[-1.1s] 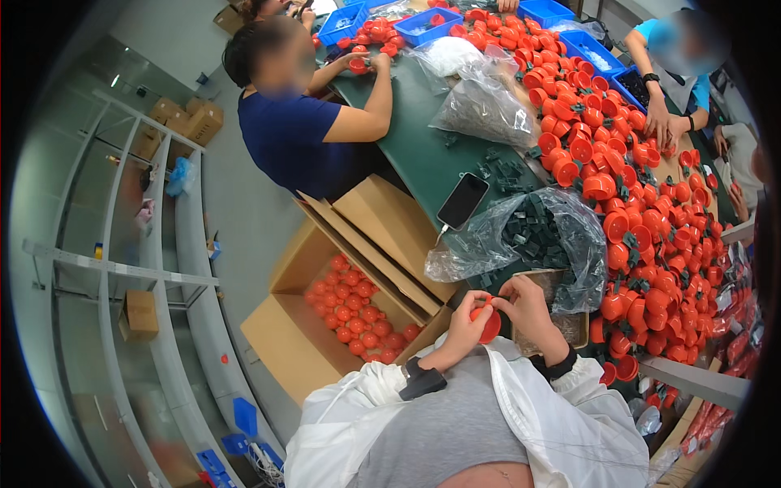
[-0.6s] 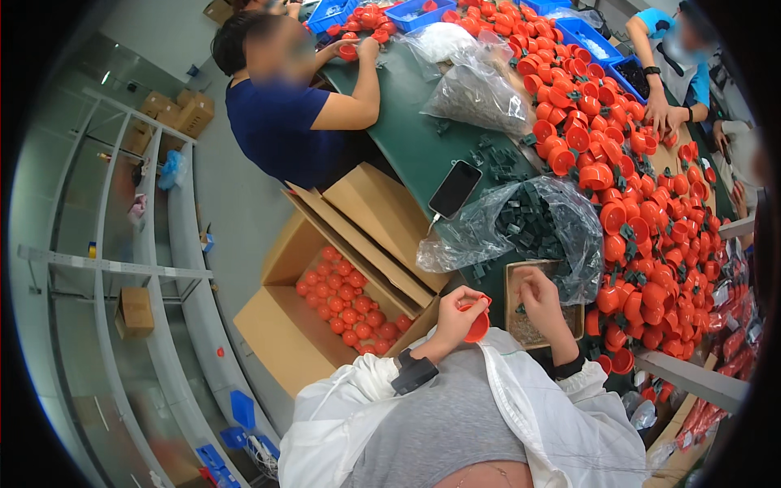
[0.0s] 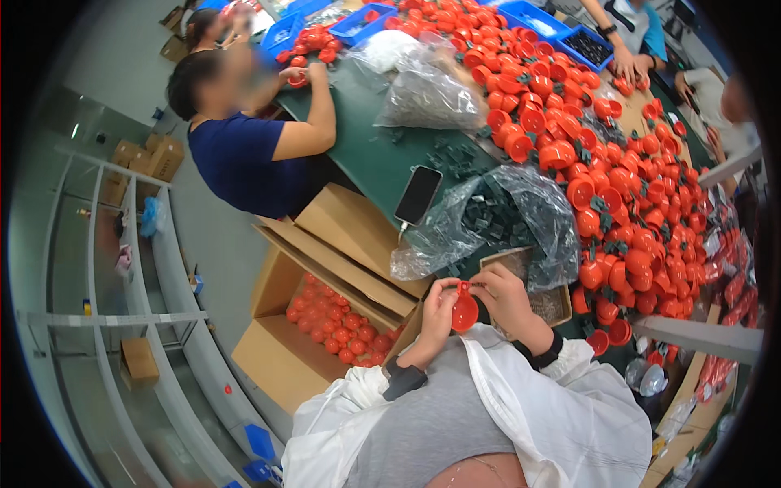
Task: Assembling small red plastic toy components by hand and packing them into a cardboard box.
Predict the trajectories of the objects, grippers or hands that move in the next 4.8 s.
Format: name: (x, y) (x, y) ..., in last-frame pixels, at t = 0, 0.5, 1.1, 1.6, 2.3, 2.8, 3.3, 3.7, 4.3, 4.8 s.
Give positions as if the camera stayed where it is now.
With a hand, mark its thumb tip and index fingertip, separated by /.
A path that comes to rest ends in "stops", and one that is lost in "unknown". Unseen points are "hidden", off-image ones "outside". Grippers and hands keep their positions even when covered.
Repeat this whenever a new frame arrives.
red plastic cup: (463, 312) (465, 318) (440, 309) (437, 310) (444, 310) (441, 307) (451, 303) (449, 304) (452, 308) (455, 311)
dark green plastic clip: hidden hidden hidden hidden hidden hidden (530, 219) (512, 210) (494, 264) (479, 287)
left hand: (455, 291)/(457, 281) (456, 295)/(462, 284) (429, 293)/(441, 282) (425, 294)/(439, 284) (434, 294)/(448, 284) (432, 293)/(442, 282) (445, 292)/(458, 280) (442, 293)/(454, 280) (435, 288)/(459, 284) (438, 288)/(462, 291)
right hand: (476, 290)/(478, 282) (473, 294)/(476, 287) (527, 277)/(528, 278) (491, 277)/(489, 272) (500, 270)/(501, 264) (489, 234)/(492, 223) (536, 222)/(534, 214) (523, 211)/(519, 208) (497, 268)/(494, 258) (488, 296)/(472, 278)

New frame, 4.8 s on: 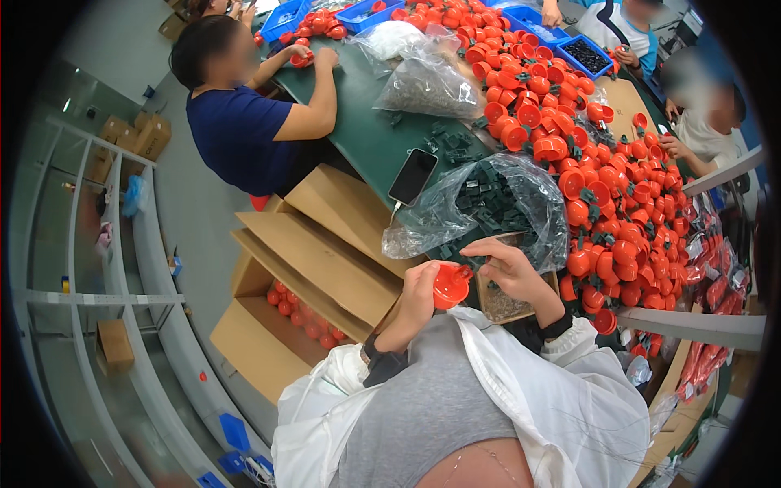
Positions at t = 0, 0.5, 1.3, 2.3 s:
red plastic cup: (449, 285) (449, 284) (433, 278) (554, 202)
dark green plastic clip: (473, 262) (471, 262) (459, 272) (570, 212)
left hand: (433, 261)/(456, 266) (434, 260)/(456, 263) (415, 256)/(439, 264) (252, 286)/(249, 279)
right hand: (482, 272)/(467, 252) (479, 274)/(465, 253) (456, 281)/(447, 263) (567, 220)/(568, 211)

